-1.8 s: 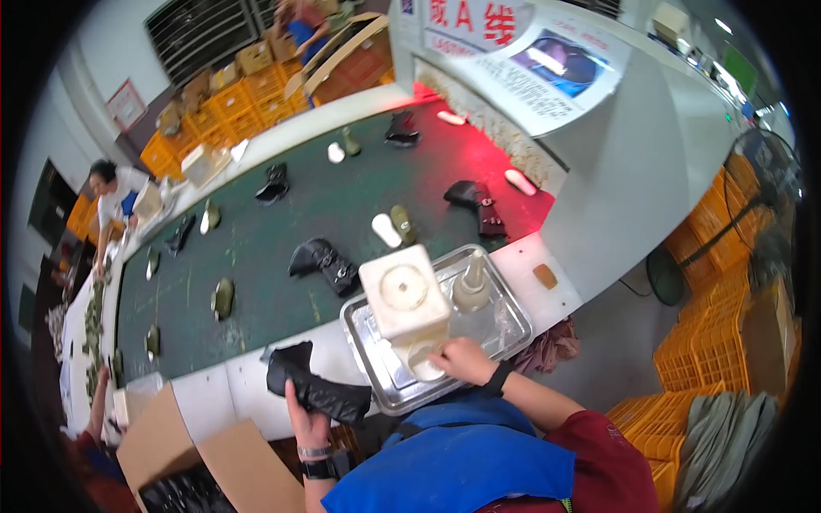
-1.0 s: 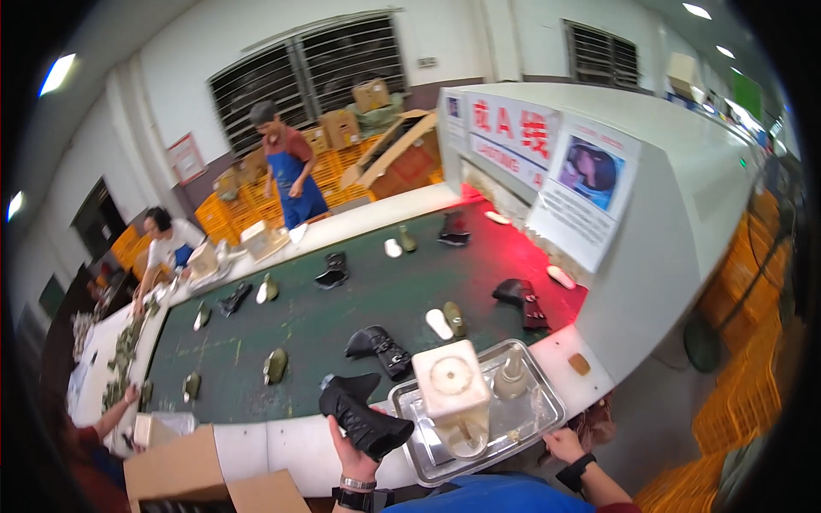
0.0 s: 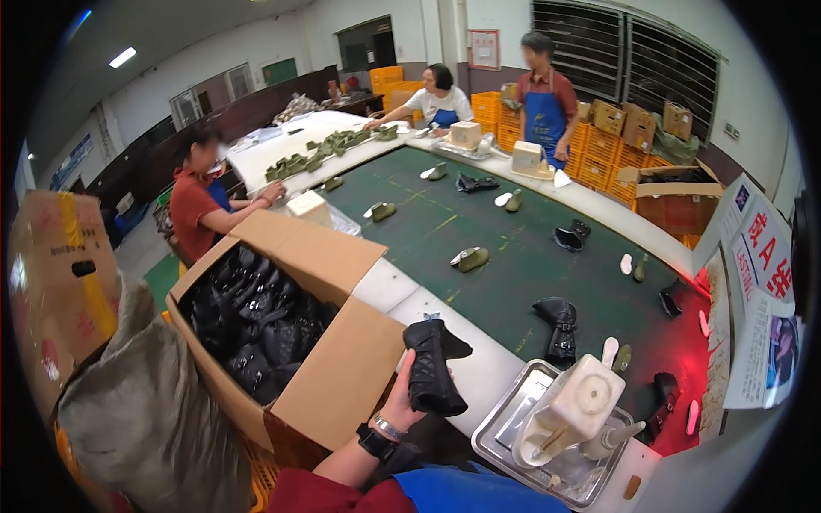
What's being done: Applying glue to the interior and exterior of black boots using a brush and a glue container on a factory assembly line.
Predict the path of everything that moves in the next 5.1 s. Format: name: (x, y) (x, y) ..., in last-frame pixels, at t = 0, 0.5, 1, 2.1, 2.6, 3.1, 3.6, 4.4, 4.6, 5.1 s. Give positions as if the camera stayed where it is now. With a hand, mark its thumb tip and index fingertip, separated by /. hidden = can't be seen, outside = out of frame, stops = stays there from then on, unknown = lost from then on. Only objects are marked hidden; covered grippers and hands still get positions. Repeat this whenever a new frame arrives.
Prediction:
black buckled boot: (434, 366) (458, 372) (474, 289) (423, 248) (440, 256) stops
left hand: (407, 352)/(440, 357) (443, 360)/(470, 367) (474, 274)/(480, 281) (431, 285)/(425, 263) (482, 249)/(478, 242) (392, 149)/(390, 142) (531, 152)/(527, 145) (662, 367)/(673, 328) (612, 372)/(629, 347) (529, 369)/(541, 358)
right hand: (556, 508)/(559, 511) outside outside outside (550, 491)/(555, 491) (549, 454)/(555, 454) outside (512, 457)/(516, 419) (488, 455)/(477, 440) (509, 453)/(501, 434)

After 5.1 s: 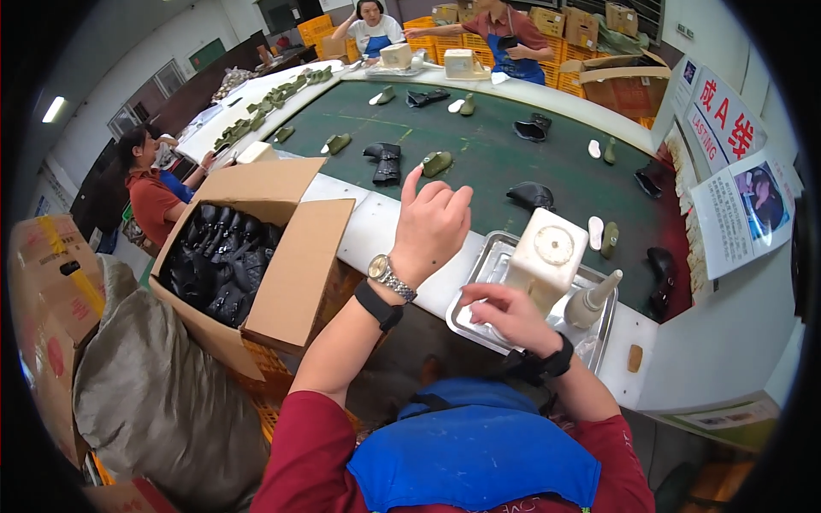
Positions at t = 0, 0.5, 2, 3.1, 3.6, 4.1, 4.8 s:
black buckled boot: hidden hidden hidden (227, 301) (227, 301) (230, 274) (478, 323)
left hand: (465, 210)/(471, 193) (587, 338)/(597, 296) (467, 355)/(472, 319) (329, 344)/(328, 326) (350, 373)/(348, 351) (348, 369)/(345, 348) (427, 343)/(419, 274)
right hand: (473, 307)/(462, 291) (617, 221)/(605, 210) (561, 320)/(564, 293) (321, 311)/(314, 299) (278, 321)/(289, 302) (256, 288)/(266, 279) (504, 305)/(504, 310)

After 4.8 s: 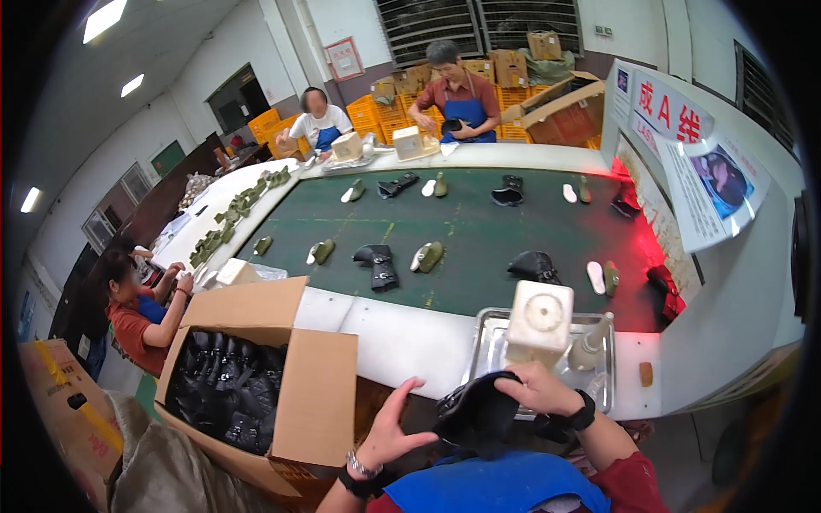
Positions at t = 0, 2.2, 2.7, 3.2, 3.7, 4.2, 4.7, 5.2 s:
black buckled boot: (477, 410) (473, 352) (450, 337) (434, 347) (454, 382) (455, 391) (454, 383) (471, 376)
wooden-handled glue brush: hidden hidden (524, 365) (548, 381) (562, 363) (507, 369) (520, 370) (520, 356)
left hand: (436, 436)/(413, 378) (457, 374)/(454, 336) (442, 365)/(434, 323) (425, 379)/(435, 348) (428, 407)/(457, 383) (427, 412)/(463, 388) (432, 414)/(463, 374) (455, 399)/(465, 359)
right hand: (498, 385)/(499, 388) (511, 365)/(505, 377) (520, 376)/(532, 371) (542, 378)/(545, 382) (566, 360)/(559, 357) (496, 374)/(500, 366) (510, 369)/(514, 365) (512, 356)/(516, 356)

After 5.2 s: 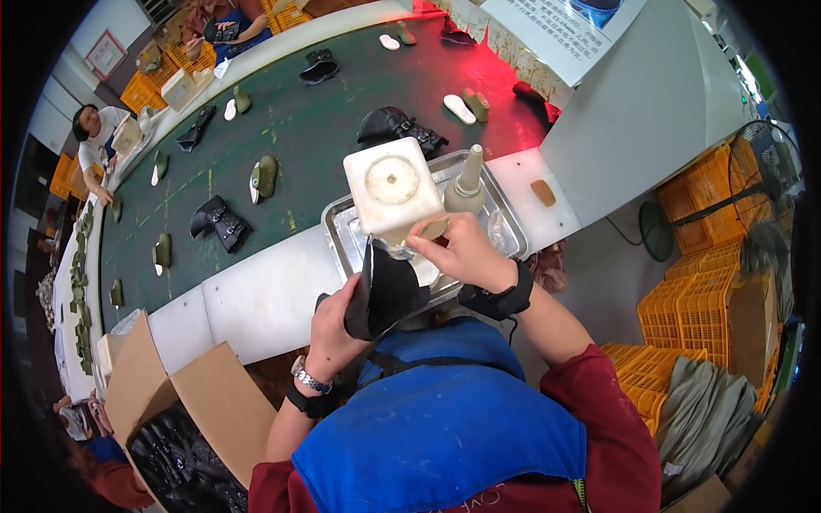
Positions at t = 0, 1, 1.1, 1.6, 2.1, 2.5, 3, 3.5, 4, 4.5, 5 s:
black buckled boot: (381, 292) (351, 285) (347, 284) (341, 288) (334, 293) (328, 294) (322, 298) (319, 299) (343, 310) stops
wooden-handled glue brush: (422, 237) (425, 242) (415, 259) (422, 241) (414, 256) (417, 250) (415, 245) (411, 254) (404, 273) (386, 277) (391, 266)
left hand: (381, 324)/(360, 275) (357, 316)/(332, 271) (352, 312)/(325, 269) (350, 316)/(313, 276) (341, 319)/(309, 284) (339, 320)/(303, 285) (335, 322)/(297, 289) (332, 325)/(296, 291) (343, 332)/(325, 298) stops
right hand: (413, 243)/(417, 239) (415, 236)/(413, 238) (406, 258)/(404, 259) (413, 240)/(412, 241) (404, 254)/(402, 255) (420, 236)/(411, 246) (413, 235)/(407, 246) (408, 243)/(403, 252) (395, 270)/(397, 275) (379, 270)/(391, 273) (382, 264)/(396, 274)

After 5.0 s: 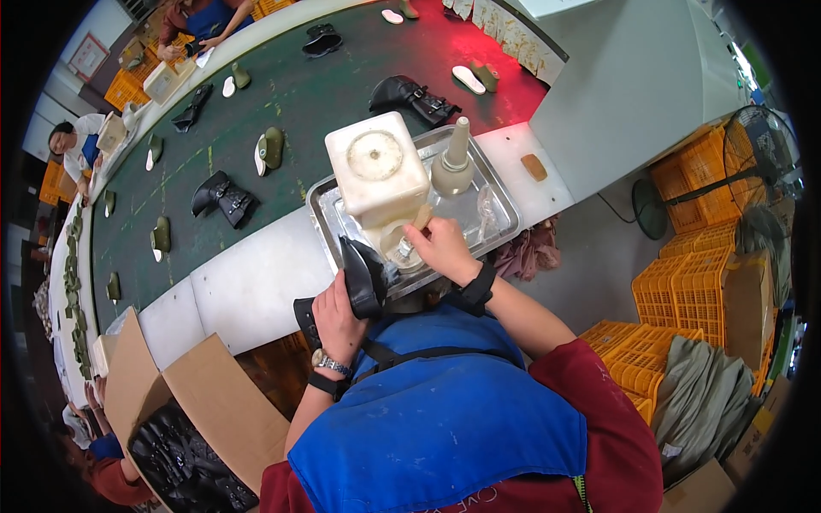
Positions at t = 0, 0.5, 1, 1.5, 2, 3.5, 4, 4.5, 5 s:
black buckled boot: (359, 281) (354, 279) (328, 272) (320, 271) (288, 276) (278, 273) (278, 277) (246, 278) (300, 323)
wooden-handled glue brush: (413, 231) (411, 250) (385, 239) (376, 230) (419, 204) (346, 252) (343, 242) (396, 183) (371, 147)
left hand: (363, 306)/(341, 271) (358, 304)/(333, 269) (336, 297)/(300, 267) (329, 298)/(291, 268) (321, 299)/(281, 268) (297, 302)/(256, 279) (303, 308)/(260, 283) (268, 312)/(247, 276) (250, 344)/(323, 312)
right hand: (406, 228)/(418, 239) (408, 248)/(422, 254) (370, 243)/(373, 237) (366, 232)/(371, 232) (407, 203)/(410, 204) (331, 263)/(335, 256) (327, 252)/(331, 247) (388, 175)/(382, 182) (357, 143)/(350, 148)

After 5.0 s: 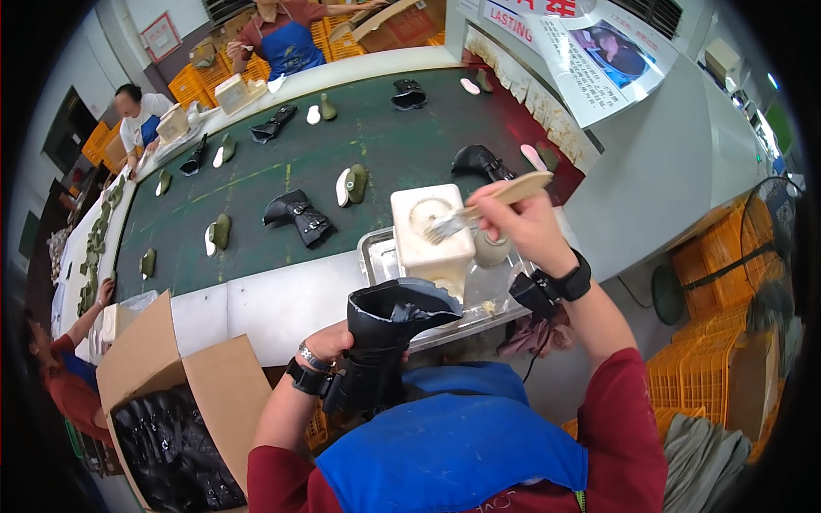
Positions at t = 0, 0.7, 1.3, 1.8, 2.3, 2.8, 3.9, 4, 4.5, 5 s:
black buckled boot: (385, 333) (393, 341) (392, 341) (344, 269) (369, 276) hidden hidden (421, 188) (491, 215) (471, 245)
wooden-handled glue brush: (488, 206) (429, 264) (436, 256) (493, 259) (439, 294) hidden hidden hidden hidden hidden
left hand: (342, 339)/(400, 331) (369, 370)/(412, 346) (364, 379)/(408, 351) (355, 289)/(323, 255) (358, 295)/(349, 265) (357, 273)/(345, 260) (410, 279)/(436, 261) (419, 283)/(438, 268) (498, 272)/(498, 258) (495, 293)/(487, 285)
right hand: (480, 202)/(471, 204) (418, 281)/(416, 273) (425, 270)/(427, 263) (487, 251)/(478, 255) (425, 302)/(426, 295) (456, 292)/(460, 288) (476, 288)/(466, 272) (482, 284)/(472, 270) (530, 259)/(521, 247) (526, 278)/(512, 262)

